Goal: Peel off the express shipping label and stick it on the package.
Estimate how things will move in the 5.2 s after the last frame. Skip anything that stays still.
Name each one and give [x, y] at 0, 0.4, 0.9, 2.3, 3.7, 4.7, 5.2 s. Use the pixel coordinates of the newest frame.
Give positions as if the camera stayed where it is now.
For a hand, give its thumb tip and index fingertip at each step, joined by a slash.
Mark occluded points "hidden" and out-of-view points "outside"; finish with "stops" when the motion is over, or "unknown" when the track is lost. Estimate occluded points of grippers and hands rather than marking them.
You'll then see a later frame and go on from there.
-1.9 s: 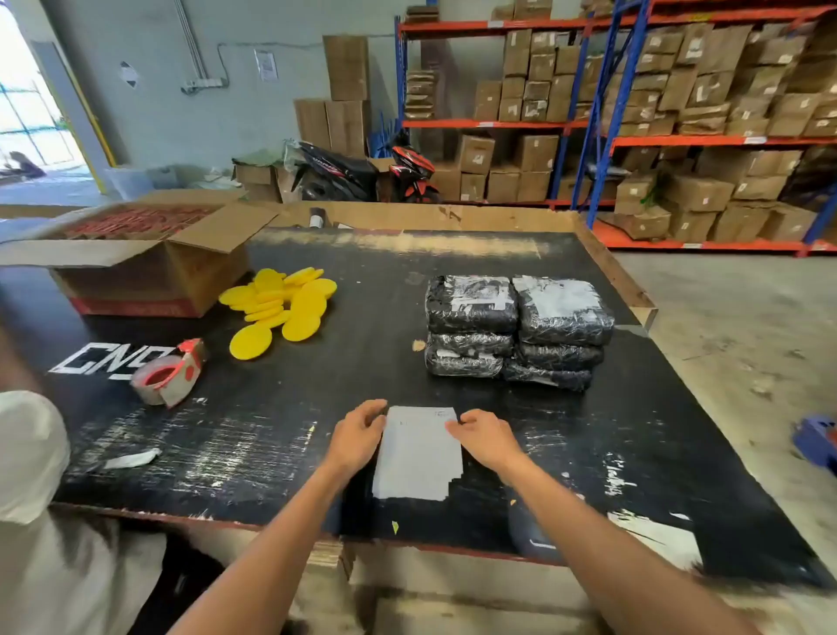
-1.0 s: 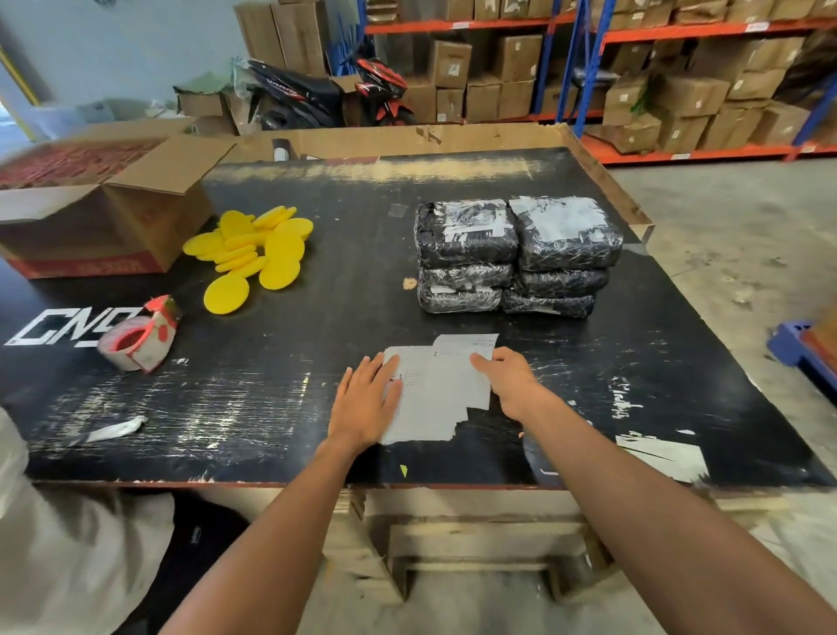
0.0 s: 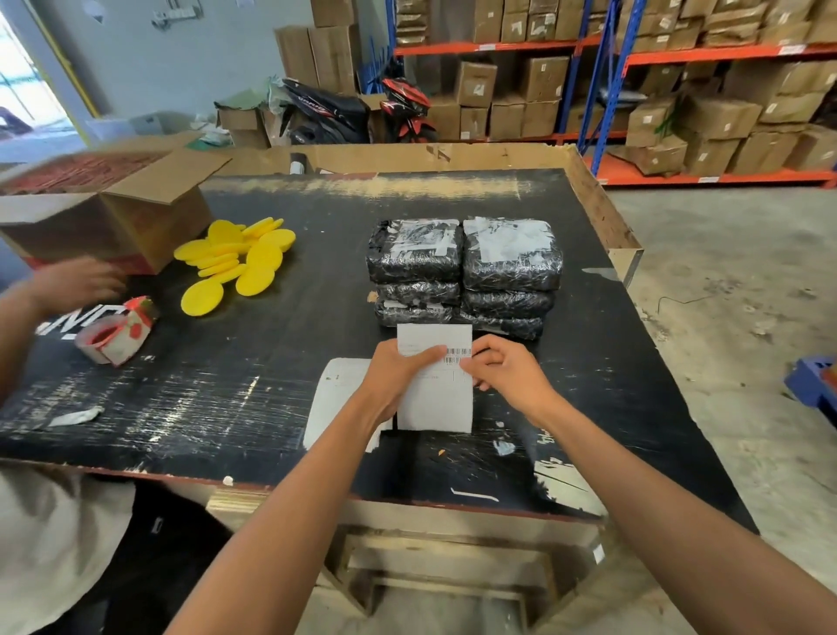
white shipping label: [435, 377] [418, 359] [417, 357] [463, 355] [461, 323] [437, 287] [437, 256]
white label backing paper: hidden hidden hidden hidden hidden [531, 361] [441, 394]
left hand: [446, 354]/[440, 347] [431, 334]/[425, 329] [431, 332]/[428, 327] [466, 319]/[466, 322] [448, 301]/[453, 296] [394, 273]/[395, 262] [402, 248]/[406, 237]
right hand: [462, 362]/[463, 360] [462, 337]/[452, 344] [461, 338]/[452, 344] [472, 334]/[465, 337] [449, 302]/[450, 311] [563, 372]/[580, 382] [461, 392]/[441, 384]

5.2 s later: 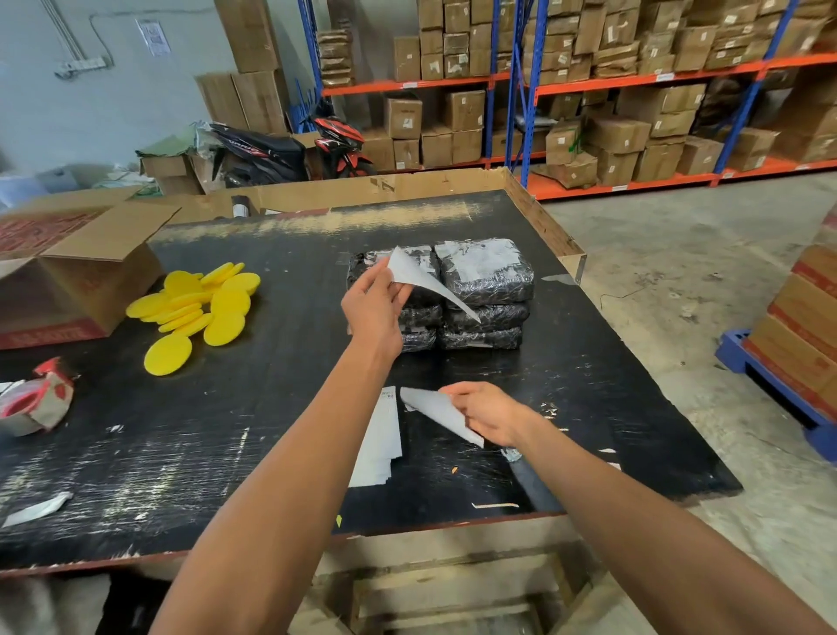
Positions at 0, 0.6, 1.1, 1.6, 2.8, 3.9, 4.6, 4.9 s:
white shipping label: [425, 280] [475, 302] [505, 290] [495, 243] [481, 251] [486, 263] stops
left hand: [390, 276]/[390, 266] [443, 289]/[446, 280] [475, 269]/[494, 272] [466, 253]/[467, 249] [452, 256]/[449, 252] [490, 274]/[460, 238] [482, 291]/[459, 242] [478, 294]/[457, 236]
right hand: [459, 407]/[440, 402] [491, 328]/[507, 295] [524, 290]/[524, 288] [513, 243]/[517, 238] [501, 258]/[513, 236] [490, 266]/[508, 239] [503, 250]/[517, 261] [483, 235]/[498, 261]

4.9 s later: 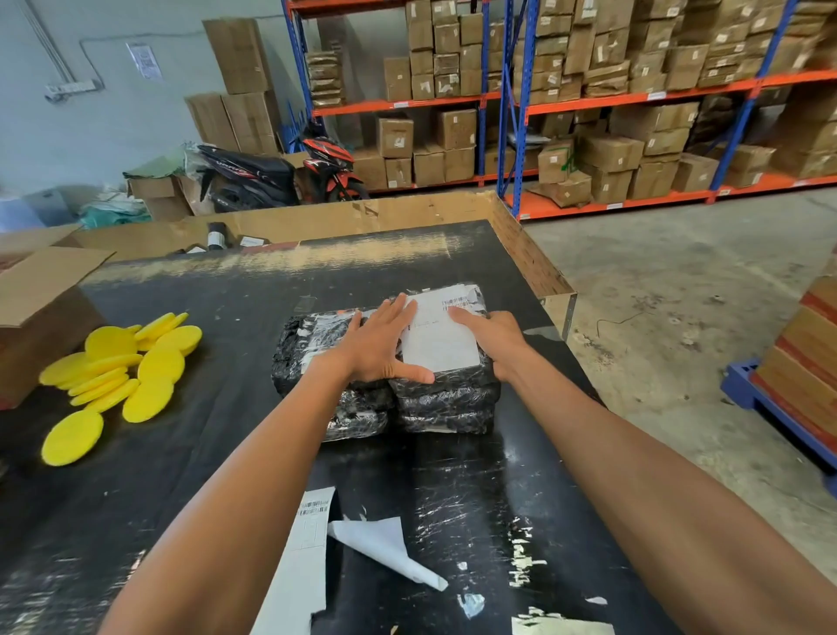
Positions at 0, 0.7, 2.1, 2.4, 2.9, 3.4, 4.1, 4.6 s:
white shipping label: [442, 330] [529, 329] [550, 369] stops
white shipping label: [299, 555] [299, 555] [299, 555] [299, 555] [299, 555] [289, 567] [364, 496] [389, 506]
black plastic-wrapped package: [445, 344] [529, 339] [551, 382] stops
left hand: [434, 377]/[414, 298] [457, 326]/[438, 312] [421, 426]/[429, 403] [282, 503]/[301, 491] [267, 530]/[275, 497] [251, 528]/[261, 493] [340, 457]/[359, 475] [400, 469]/[396, 456]
right hand: [440, 303]/[465, 325] [543, 326]/[537, 334] [483, 449]/[477, 447] [357, 515]/[352, 517] [325, 518]/[326, 535] [322, 514]/[333, 518] [393, 472]/[389, 451] [426, 467]/[426, 460]

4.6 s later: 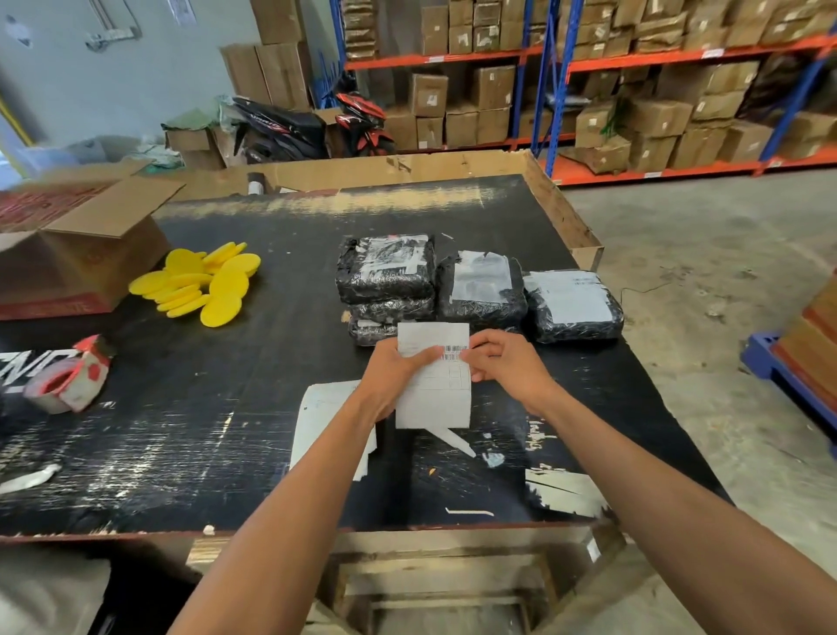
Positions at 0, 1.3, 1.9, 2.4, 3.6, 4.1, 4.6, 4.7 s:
white shipping label: [434, 374] [428, 377] [430, 376] [454, 353] [462, 333] [452, 297] [368, 261] [361, 251]
white label backing paper: hidden hidden hidden hidden hidden [474, 353] [496, 339] [471, 350]
left hand: [442, 352]/[438, 346] [438, 354]/[434, 347] [439, 354]/[436, 346] [449, 323]/[431, 301] [437, 305]/[455, 299] [421, 293]/[427, 292] [336, 261]/[342, 258] [340, 256]/[346, 252]
right hand: [463, 354]/[463, 351] [466, 353]/[461, 357] [464, 349]/[460, 360] [465, 329]/[460, 335] [456, 297]/[456, 307] [486, 307]/[477, 311] [533, 363]/[538, 352] [495, 376]/[491, 364]

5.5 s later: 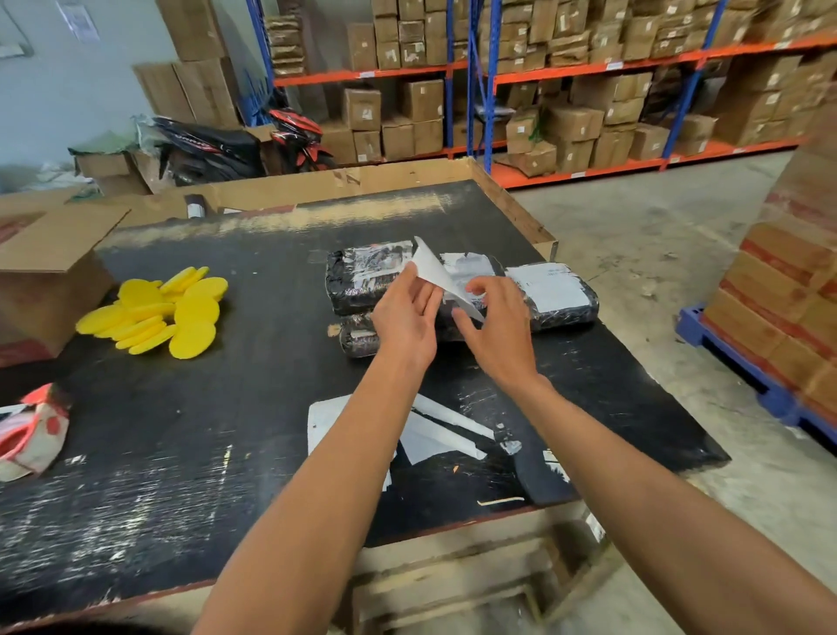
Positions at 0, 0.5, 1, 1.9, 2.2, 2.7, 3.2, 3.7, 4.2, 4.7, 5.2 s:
white shipping label: [441, 275] [483, 247] [469, 255] [468, 265] [469, 272] [468, 280] [470, 273] [479, 274] [529, 250] [550, 261] [545, 262]
black plastic-wrapped package: [468, 275] [468, 275] [468, 275] [468, 275] [468, 275] [468, 275] [480, 277] [485, 281] [538, 256] [557, 269] [552, 272]
left hand: [418, 269]/[426, 265] [451, 245]/[437, 237] [443, 256]/[432, 242] [453, 286]/[429, 242] [462, 272]/[461, 262] [448, 260]/[436, 266] [467, 266]/[445, 255] [475, 265]/[457, 253] [477, 249]/[469, 245] [481, 288]/[469, 274] [482, 287]/[470, 274]
right hand: [459, 309]/[469, 291] [495, 262]/[495, 257] [482, 277]/[484, 262] [482, 281]/[488, 262] [489, 268]/[474, 267] [481, 259]/[478, 252] [479, 251]/[486, 272] [489, 264]/[489, 278] [543, 238]/[539, 255] [564, 239]/[561, 260] [564, 245]/[571, 254]

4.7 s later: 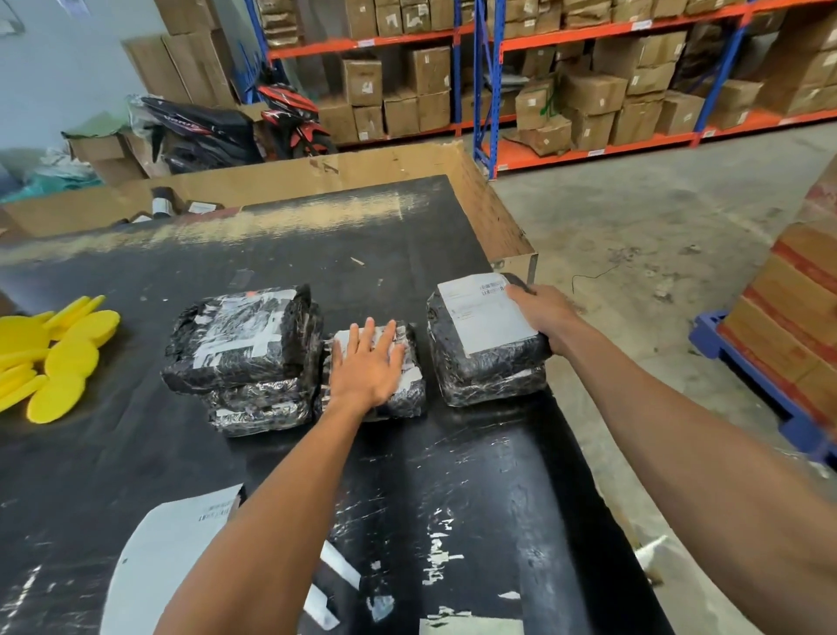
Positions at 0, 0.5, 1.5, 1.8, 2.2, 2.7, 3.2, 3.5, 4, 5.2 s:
white shipping label: [167, 556] [167, 556] [197, 561] [219, 533] [261, 483] [291, 474] [288, 450] [287, 455] [284, 460] [280, 457]
left hand: [397, 344]/[390, 320] [395, 345]/[389, 323] [170, 519]/[193, 485] [159, 515]/[175, 478] [156, 509]/[174, 469] [296, 449]/[295, 427] [303, 447]/[299, 421] [305, 450]/[299, 423] [304, 456]/[301, 428] [298, 457]/[298, 427]
right hand: [505, 282]/[507, 305] [504, 291]/[520, 297] [220, 523]/[236, 529] [249, 501]/[255, 511] [288, 457]/[288, 451] [327, 459]/[331, 443] [351, 452]/[344, 452] [350, 459]/[342, 461] [340, 469]/[334, 470] [333, 465]/[331, 469]

